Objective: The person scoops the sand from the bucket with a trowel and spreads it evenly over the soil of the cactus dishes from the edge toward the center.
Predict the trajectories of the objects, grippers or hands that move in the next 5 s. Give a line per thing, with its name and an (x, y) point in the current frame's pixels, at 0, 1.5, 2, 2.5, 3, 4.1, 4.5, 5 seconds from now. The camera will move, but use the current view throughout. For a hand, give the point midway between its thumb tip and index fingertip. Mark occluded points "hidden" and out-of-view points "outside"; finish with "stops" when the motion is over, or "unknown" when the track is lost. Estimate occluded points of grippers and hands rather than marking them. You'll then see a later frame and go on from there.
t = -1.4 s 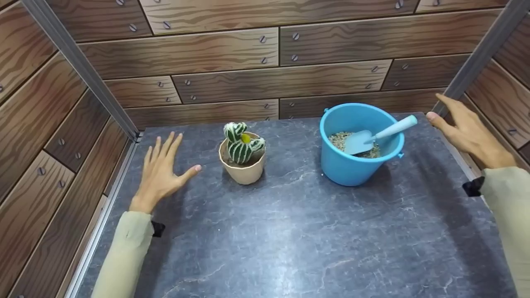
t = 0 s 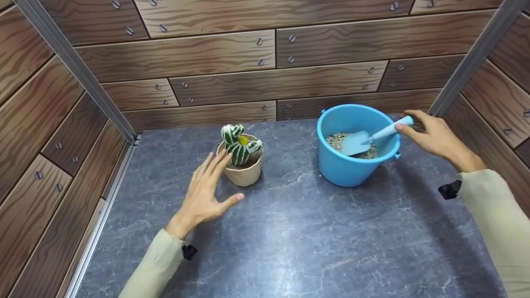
light blue plastic trowel: (374, 137) (366, 131) (362, 131) (368, 124) (369, 120) (362, 112) (363, 115) (363, 120)
right hand: (404, 123) (385, 118) (378, 119) (385, 111) (382, 108) (365, 102) (366, 104) (366, 109)

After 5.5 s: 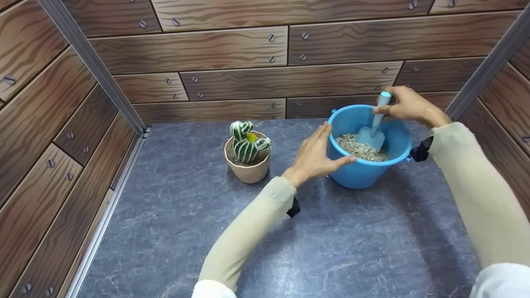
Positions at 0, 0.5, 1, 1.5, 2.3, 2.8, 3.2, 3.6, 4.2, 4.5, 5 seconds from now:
right hand: (380, 115) (382, 116) (381, 119) (381, 121) (382, 119) (387, 117) (387, 117) (385, 118) (392, 116) (395, 116) (401, 115)

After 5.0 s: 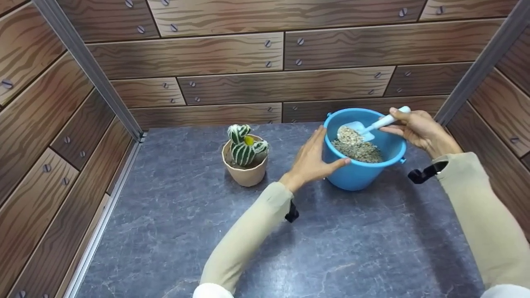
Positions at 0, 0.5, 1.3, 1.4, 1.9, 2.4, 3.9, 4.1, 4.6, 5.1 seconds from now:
light blue plastic trowel: (371, 127) (369, 126) (367, 130) (366, 130) (364, 133) (357, 136) (325, 147) (322, 150) (313, 155) (302, 157)
right hand: (394, 118) (393, 117) (392, 120) (392, 120) (393, 124) (387, 128) (358, 142) (354, 145) (344, 151) (332, 155)

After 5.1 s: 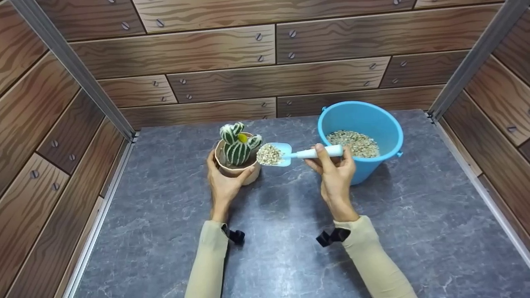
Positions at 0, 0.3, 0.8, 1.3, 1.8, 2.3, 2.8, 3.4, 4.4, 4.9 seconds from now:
light blue plastic trowel: (297, 154) (294, 155) (291, 156) (287, 156) (286, 155) (283, 154) (281, 154) (280, 155) (283, 154) (285, 154)
right hand: (328, 151) (323, 153) (319, 154) (314, 156) (311, 154) (306, 152) stops

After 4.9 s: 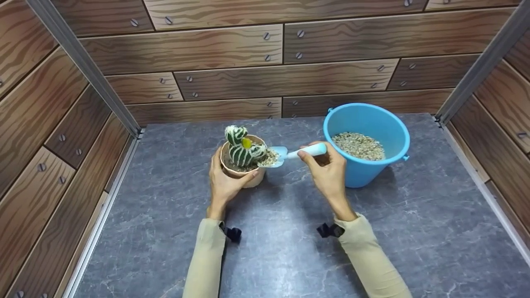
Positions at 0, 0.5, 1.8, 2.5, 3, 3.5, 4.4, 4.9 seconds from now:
light blue plastic trowel: (290, 155) (289, 155) (289, 155) (289, 155) (290, 154) (288, 154) (290, 152) (307, 132)
right hand: (310, 154) (308, 154) (307, 154) (308, 153) (309, 150) (305, 152) (310, 149) (333, 126)

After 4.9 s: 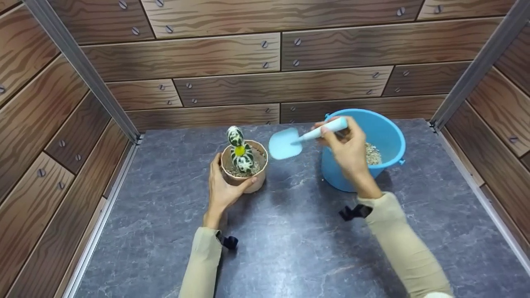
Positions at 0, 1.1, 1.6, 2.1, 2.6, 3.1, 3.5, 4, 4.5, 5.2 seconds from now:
light blue plastic trowel: (305, 137) (359, 117) (369, 118) (378, 120) (376, 121) (360, 119) (357, 120) (353, 126) (352, 128) (354, 133)
left hand: (247, 168) (294, 170) (318, 159) (338, 154) (347, 148) unknown
right hand: (330, 131) (389, 106) (396, 104) (402, 108) (393, 106) (369, 107) (364, 109) (362, 115) (362, 116) (366, 118)

